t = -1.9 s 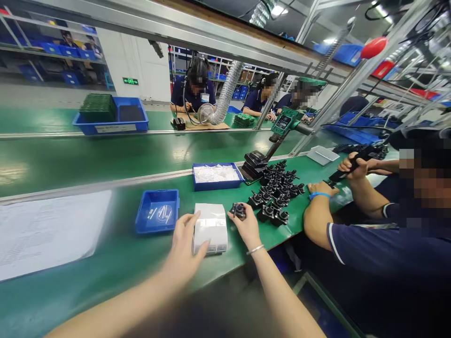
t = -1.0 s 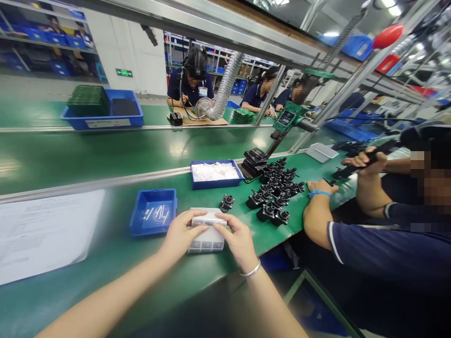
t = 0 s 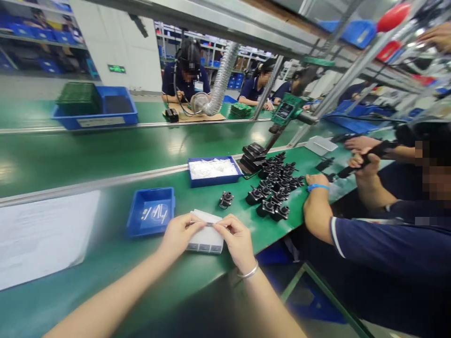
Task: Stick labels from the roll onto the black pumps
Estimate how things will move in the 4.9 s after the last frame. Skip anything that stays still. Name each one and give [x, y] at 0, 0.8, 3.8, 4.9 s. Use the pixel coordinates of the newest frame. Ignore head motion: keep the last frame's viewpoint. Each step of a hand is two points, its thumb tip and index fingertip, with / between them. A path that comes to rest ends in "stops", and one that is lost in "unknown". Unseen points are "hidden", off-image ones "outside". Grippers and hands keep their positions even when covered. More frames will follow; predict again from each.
white label roll: [206, 232] [206, 234] [193, 207] [193, 207]
black pump: [266, 207] [266, 207] [255, 224] [217, 249]
left hand: [203, 223]/[203, 229] [205, 225]/[202, 227] [202, 240]/[178, 207] [223, 257]/[223, 235]
right hand: [215, 225]/[216, 230] [214, 226]/[215, 228] [250, 228]/[275, 211] [257, 238]/[257, 236]

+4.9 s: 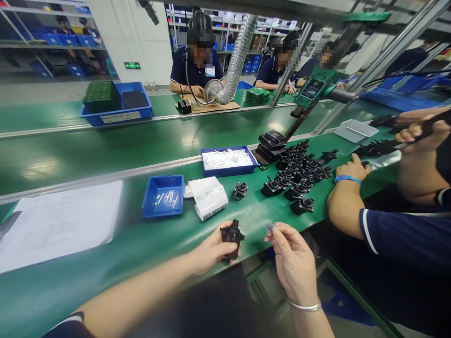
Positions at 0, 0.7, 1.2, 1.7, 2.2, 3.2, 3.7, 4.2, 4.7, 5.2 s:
black pump: [232, 238] [231, 232] [232, 233] [232, 233] [232, 233] [232, 233] [232, 233] [223, 230] [229, 230] [244, 236]
left hand: [238, 246]/[238, 225] [230, 230]/[233, 218] [227, 228]/[232, 217] [227, 228]/[232, 216] [227, 228]/[232, 217] [230, 231]/[232, 217] [235, 236]/[234, 217] [237, 237]/[231, 220] [225, 226]/[230, 214] [232, 236]/[238, 219]
right hand: [276, 231]/[276, 228] [246, 245]/[245, 232] [238, 241]/[243, 239] [235, 240]/[241, 239] [236, 240]/[241, 240] [237, 240]/[242, 241] [242, 238]/[246, 238] [243, 236]/[244, 236] [240, 236]/[238, 222] [235, 240]/[240, 224]

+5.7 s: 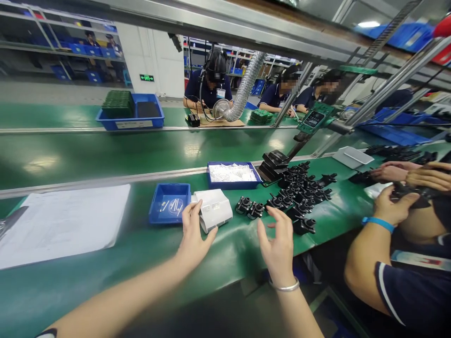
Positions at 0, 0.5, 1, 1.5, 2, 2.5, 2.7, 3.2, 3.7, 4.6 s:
black pump: [304, 225] [304, 225] [304, 225] [275, 240] [221, 252] [224, 250] [223, 248] [225, 247] stops
left hand: [213, 226]/[202, 201] [215, 222]/[209, 197] [218, 232]/[210, 202] [240, 278]/[241, 236] [235, 259]/[230, 231] [228, 246]/[230, 234] [225, 243]/[227, 232] [224, 244]/[223, 227] [221, 242]/[226, 234] [221, 241]/[227, 234]
right hand: [259, 221]/[265, 205] [223, 209]/[221, 209] [297, 219]/[323, 213] [276, 241]/[306, 223] [257, 245]/[260, 242] [242, 256]/[244, 259] [244, 258]/[244, 260] [242, 261]/[240, 255] [231, 258]/[239, 256] [231, 256]/[239, 256]

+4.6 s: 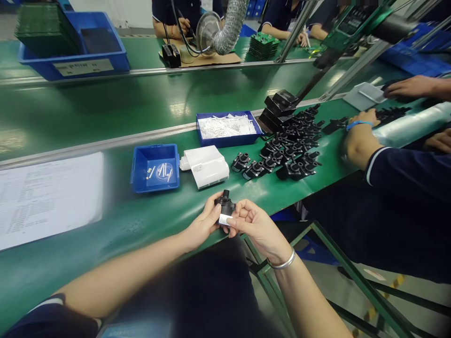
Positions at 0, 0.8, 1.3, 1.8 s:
left hand: [219, 204]/[225, 195] [224, 207]/[225, 195] stops
right hand: [230, 219]/[239, 216] [230, 218]/[240, 216] [231, 220]/[240, 216] [249, 209]/[253, 211]

